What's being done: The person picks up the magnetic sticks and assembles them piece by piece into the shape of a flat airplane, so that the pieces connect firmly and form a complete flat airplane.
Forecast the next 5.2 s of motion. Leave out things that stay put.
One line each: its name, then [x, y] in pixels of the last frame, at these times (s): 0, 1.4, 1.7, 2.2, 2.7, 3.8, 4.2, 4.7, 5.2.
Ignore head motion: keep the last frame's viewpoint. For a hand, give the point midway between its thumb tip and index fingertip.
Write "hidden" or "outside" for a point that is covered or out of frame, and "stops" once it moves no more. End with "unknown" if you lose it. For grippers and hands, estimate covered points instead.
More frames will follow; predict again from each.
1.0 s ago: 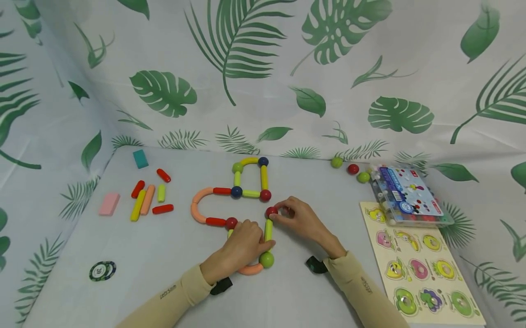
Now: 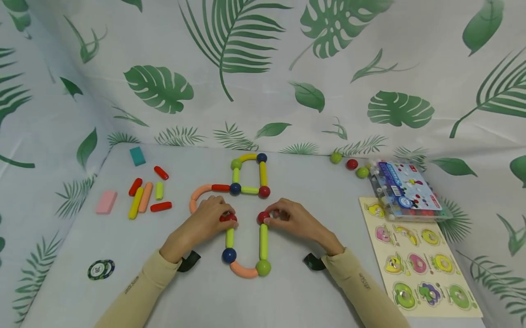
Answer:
short red magnetic stick: [161, 207] [160, 206] [165, 205] [239, 210] [249, 218] stops
left hand: [245, 221] [175, 207] [182, 206] [253, 213] [262, 221] [244, 220] [244, 218] [179, 189] [158, 202]

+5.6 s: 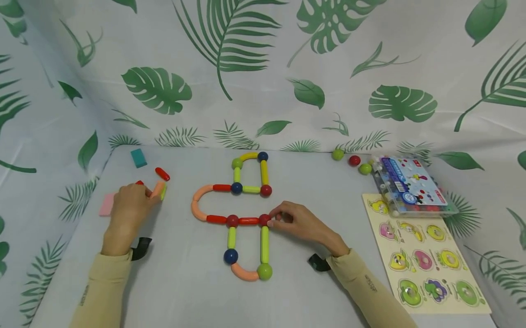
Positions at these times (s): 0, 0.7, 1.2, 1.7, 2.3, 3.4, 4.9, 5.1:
long peach magnetic stick: [155, 193] [279, 219] [291, 236] [288, 238] [291, 225] [285, 198] stops
long yellow magnetic stick: [136, 206] [136, 206] [136, 206] [136, 206] [136, 206] [136, 206] [141, 201] [194, 197]
left hand: [167, 196] [282, 223] [295, 237] [242, 216] [227, 221] [228, 222] [153, 209] [203, 204]
right hand: [279, 222] [301, 206] [305, 204] [302, 222] [303, 227] [298, 201] stops

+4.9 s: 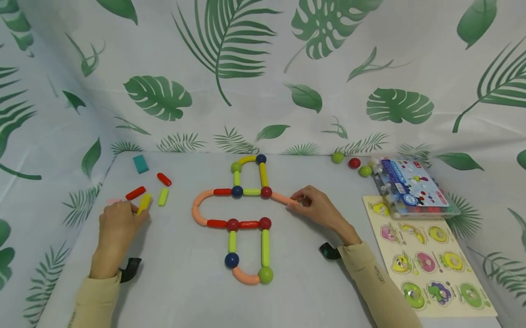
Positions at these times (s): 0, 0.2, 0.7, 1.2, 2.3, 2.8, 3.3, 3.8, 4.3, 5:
long yellow magnetic stick: [143, 206] [194, 201] [289, 231] [289, 238] [288, 218] stops
green magnetic ball: [337, 157] [337, 157] [337, 157] [337, 157] [337, 157] [337, 157] [337, 157] [337, 157] [336, 157] [321, 183]
left hand: [155, 214] [204, 208] [293, 234] [289, 230] [227, 224] stops
right hand: [299, 204] [300, 204] [305, 201] [307, 202] [302, 218] [297, 216] [311, 202] [346, 161] [345, 159] [331, 185]

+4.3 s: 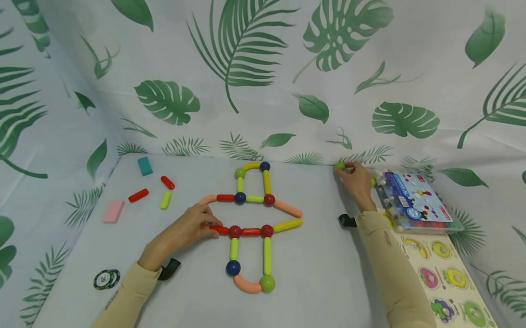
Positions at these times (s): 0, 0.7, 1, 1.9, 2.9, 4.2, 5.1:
red magnetic ball: [267, 231] [267, 231] [267, 231] [263, 230] [252, 228] stops
short red magnetic stick: [251, 231] [251, 231] [251, 231] [247, 231] [235, 228] stops
long peach magnetic stick: [288, 209] [288, 209] [288, 209] [284, 209] [273, 206] stops
long yellow magnetic stick: [288, 225] [288, 225] [288, 225] [284, 224] [272, 222] stops
green magnetic ball: [340, 167] [325, 192] [311, 215] [304, 219] [293, 216] stops
short lime green magnetic stick: [165, 200] [165, 200] [165, 200] [165, 200] [165, 200] [165, 198] [280, 238]
multicolored magnetic airplane assembly: [255, 199] [255, 199] [255, 199] [251, 198] [240, 196] stops
left hand: [229, 231] [230, 230] [230, 231] [226, 231] [215, 228] [175, 202] [287, 241]
right hand: [348, 168] [335, 194] [322, 215] [314, 221] [302, 218] [303, 219] [310, 216]

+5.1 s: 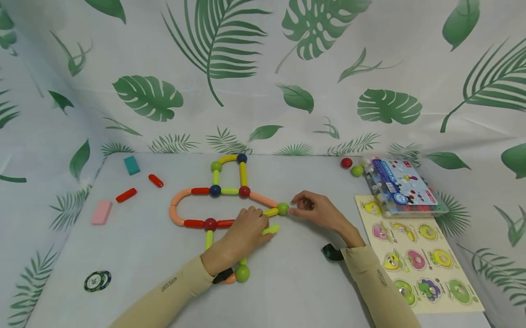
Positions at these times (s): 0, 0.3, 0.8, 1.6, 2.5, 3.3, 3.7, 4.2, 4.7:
short lime green magnetic stick: [270, 231] [271, 238] [270, 239] [294, 210] [296, 203] stops
short red magnetic stick: [126, 195] [126, 195] [126, 195] [126, 195] [126, 195] [126, 195] [126, 194] [188, 195] [267, 240]
left hand: [277, 233] [279, 240] [233, 215] [213, 217] [212, 217] [161, 194] [135, 196] [202, 198] [274, 241]
right hand: [300, 207] [300, 207] [290, 220] [300, 213] [303, 204] stops

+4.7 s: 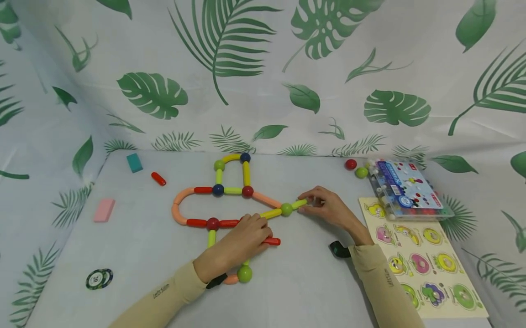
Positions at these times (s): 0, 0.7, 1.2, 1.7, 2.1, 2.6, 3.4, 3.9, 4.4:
short red magnetic stick: [270, 241] [269, 243] [269, 243] [295, 225] [300, 218] [296, 217] [290, 217] stops
left hand: [278, 242] [234, 213] [211, 213] [209, 215] [208, 217] [206, 223] [199, 223] stops
right hand: [309, 205] [299, 217] [281, 245] [307, 228] [312, 222] [307, 221] [308, 214] [356, 167] [358, 165]

